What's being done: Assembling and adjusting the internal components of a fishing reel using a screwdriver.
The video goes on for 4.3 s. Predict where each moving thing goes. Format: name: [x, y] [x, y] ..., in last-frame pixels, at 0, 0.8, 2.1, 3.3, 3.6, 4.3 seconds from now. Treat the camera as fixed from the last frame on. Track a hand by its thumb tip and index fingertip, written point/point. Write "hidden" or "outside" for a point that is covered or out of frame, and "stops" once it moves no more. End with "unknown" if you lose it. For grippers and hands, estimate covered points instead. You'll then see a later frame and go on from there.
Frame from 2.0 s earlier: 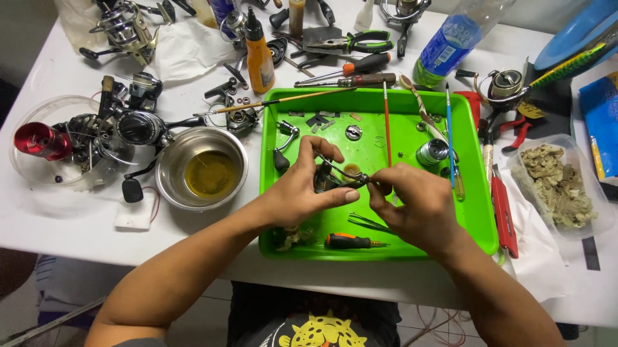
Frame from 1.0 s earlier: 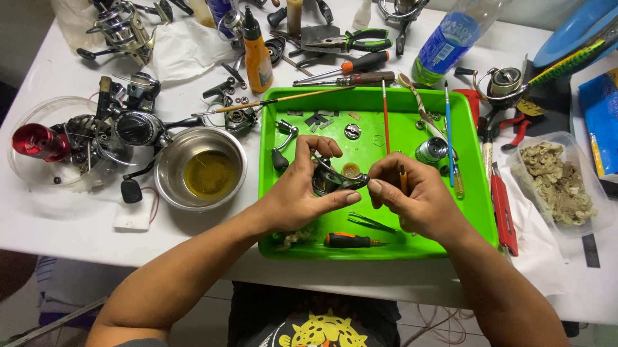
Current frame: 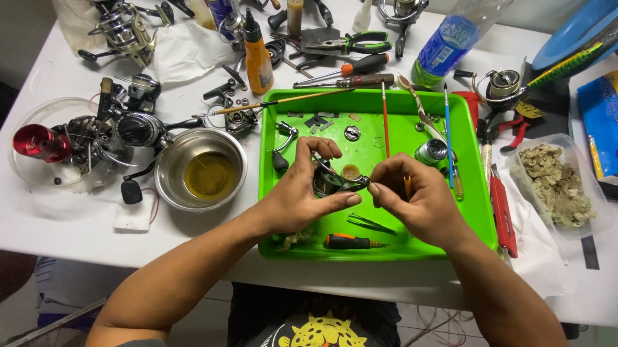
fishing reel rotor with bail wire: [330, 179] [325, 173] [327, 179] [320, 179] [316, 174] [331, 189]
yellow-handled screwdriver with orange shaft: [408, 185] hidden [401, 192] [431, 199] [437, 201] [410, 218]
left hand: [349, 194]/[323, 154] [348, 187]/[322, 149] [348, 193]/[323, 160] [341, 193]/[310, 161] [331, 177]/[313, 152] [339, 187]/[323, 168]
right hand: [370, 191]/[367, 183] [368, 188]/[368, 181] [365, 197]/[357, 195] [353, 210]/[347, 199] [357, 204]/[356, 196] [363, 192]/[368, 187]

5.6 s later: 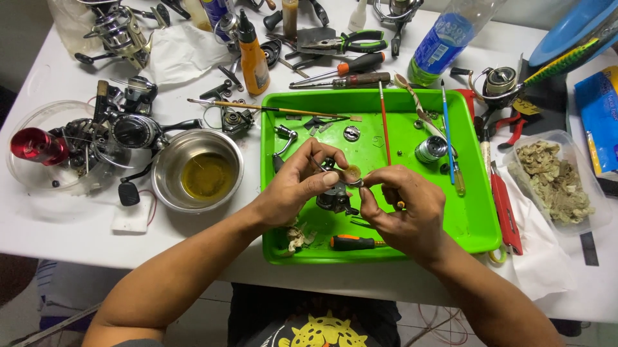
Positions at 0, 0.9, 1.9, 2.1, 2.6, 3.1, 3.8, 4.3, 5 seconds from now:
fishing reel rotor with bail wire: [332, 196] [326, 190] [317, 182] [316, 182] [315, 185] [311, 191] stops
yellow-handled screwdriver with orange shaft: [401, 204] [397, 203] hidden hidden [387, 220] [410, 212] [433, 203] [430, 205] [421, 211]
left hand: [338, 177]/[323, 169] [316, 172]/[316, 156] [308, 196]/[307, 162] [308, 199]/[304, 163] [318, 211]/[305, 170] [309, 168]/[309, 143] [309, 164]/[300, 153] stops
right hand: [363, 183]/[366, 182] [356, 199]/[358, 195] [342, 219]/[331, 211] [338, 216]/[332, 212] [339, 221]/[340, 208] [335, 213]/[339, 195] [354, 212]/[357, 204] [348, 214]/[349, 205] [337, 208]/[339, 203]

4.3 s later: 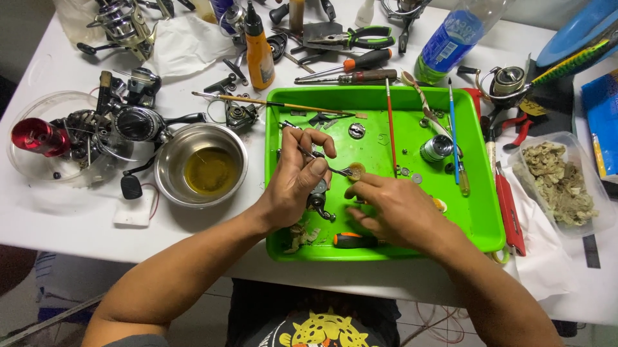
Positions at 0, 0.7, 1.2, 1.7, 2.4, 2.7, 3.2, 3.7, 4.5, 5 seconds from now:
fishing reel rotor with bail wire: [318, 190] [318, 191] [318, 190] [321, 190] [325, 191] [323, 191] [323, 191] [323, 191] [311, 176] [315, 187]
yellow-handled screwdriver with orange shaft: [436, 204] [426, 210] [410, 208] [416, 193] [403, 212] [405, 213] [410, 213] [387, 217] [357, 222] [355, 230]
left hand: [320, 159]/[309, 151] [320, 160]/[310, 151] [319, 158]/[309, 151] [327, 167]/[312, 155] [332, 170]/[318, 159] [323, 161]/[314, 153] [335, 172]/[319, 159] [341, 176]/[322, 162] [327, 170]/[302, 151] [338, 179]/[311, 157]
right hand: [352, 212]/[353, 203] [341, 205]/[343, 201] [338, 219]/[340, 208] [363, 188]/[366, 178] [361, 184]/[361, 175] [339, 211]/[350, 192] [360, 185]/[359, 178] [367, 187]/[364, 185] [328, 221]/[324, 215] [332, 224]/[334, 229]

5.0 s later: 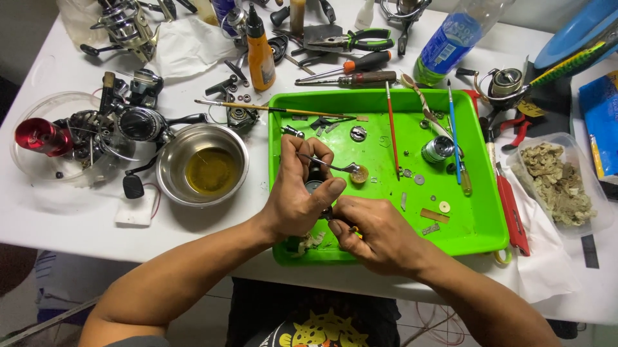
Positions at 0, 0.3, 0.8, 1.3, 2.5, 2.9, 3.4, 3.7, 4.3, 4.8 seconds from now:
fishing reel rotor with bail wire: [315, 187] [317, 189] [331, 190] [341, 191] [341, 193] [339, 192] [344, 179] [344, 178] [332, 166] [329, 162]
yellow-handled screwdriver with orange shaft: [355, 229] [368, 220] [382, 208] [390, 204] [399, 213] hidden hidden hidden hidden [398, 180]
left hand: [338, 179]/[311, 157] [338, 183]/[315, 160] [308, 173]/[318, 164] [330, 170]/[335, 178] [340, 195]/[325, 192] [347, 201]/[340, 199] [355, 197]/[358, 192] [359, 197]/[359, 183] [339, 171]/[336, 157] [335, 165]/[331, 152]
right hand: [332, 224]/[334, 229] [345, 212]/[343, 220] [354, 199]/[346, 201] [363, 197]/[357, 196] [372, 204]/[361, 201] [367, 205]/[358, 200] [365, 199]/[357, 195] [359, 193]/[353, 191] [368, 189]/[362, 189] [386, 192]/[370, 183]

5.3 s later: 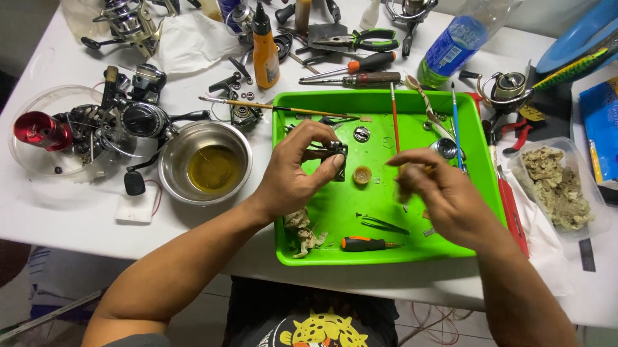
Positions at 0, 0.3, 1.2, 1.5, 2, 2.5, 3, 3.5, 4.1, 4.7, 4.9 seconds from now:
fishing reel rotor with bail wire: [332, 157] [329, 155] [319, 138] [327, 148] [324, 147] [321, 142] [316, 143] [323, 156] [321, 145] [329, 141] [332, 144]
yellow-handled screwdriver with orange shaft: [409, 178] [475, 195] [472, 257] [502, 211] [430, 206] [397, 201] [394, 190] [384, 188] [426, 158] [416, 162] [403, 170]
green plastic tray: [389, 176] [389, 176] [371, 176] stops
small dark screw: [358, 215] [358, 215] [358, 215] [358, 215] [358, 215] [358, 215] [358, 215] [358, 215] [344, 173] [330, 165] [322, 172]
left hand: [341, 156]/[335, 145] [338, 154]/[332, 147] [331, 144]/[325, 134] [334, 150]/[328, 140] [332, 146]/[328, 135] [328, 143]/[322, 134] [329, 147]/[322, 135] [340, 157]/[330, 145] [330, 146]/[321, 128] [327, 140]/[323, 130] [330, 145]/[328, 135]
right hand: [414, 174]/[393, 162] [447, 204]/[459, 200] [451, 265]/[453, 256] [503, 215]/[485, 202] [417, 218]/[411, 196] [398, 216]/[400, 200] [386, 210]/[387, 182] [378, 206]/[383, 175] [449, 158]/[457, 141] [436, 171]/[450, 149] [421, 182]/[439, 159]

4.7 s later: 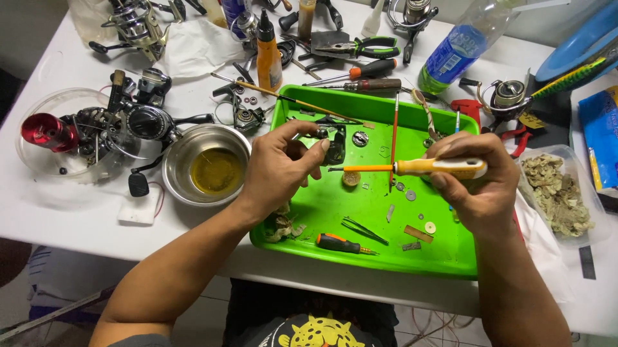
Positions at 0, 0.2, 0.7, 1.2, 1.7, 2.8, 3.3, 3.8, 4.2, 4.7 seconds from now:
fishing reel rotor with bail wire: [330, 146] [333, 149] [333, 146] [329, 135] [325, 132] [324, 127] [324, 128] [324, 126] [323, 129] [330, 137]
yellow-handled screwdriver with orange shaft: [415, 167] [403, 175] [395, 178] [386, 189] [377, 199] [403, 183] [386, 194] [386, 193] [410, 178] [405, 181]
small dark screw: [331, 170] [323, 176] [319, 178] [322, 171] [326, 167] [332, 159] [323, 163] [325, 163] [336, 140] [331, 142]
right hand: [435, 176]/[449, 155] [421, 187]/[438, 164] [409, 190]/[422, 169] [393, 199]/[410, 190] [379, 211]/[391, 208] [413, 190]/[422, 180] [389, 204]/[400, 194] [390, 204]/[402, 192] [429, 195]/[440, 179] [418, 196]/[431, 181]

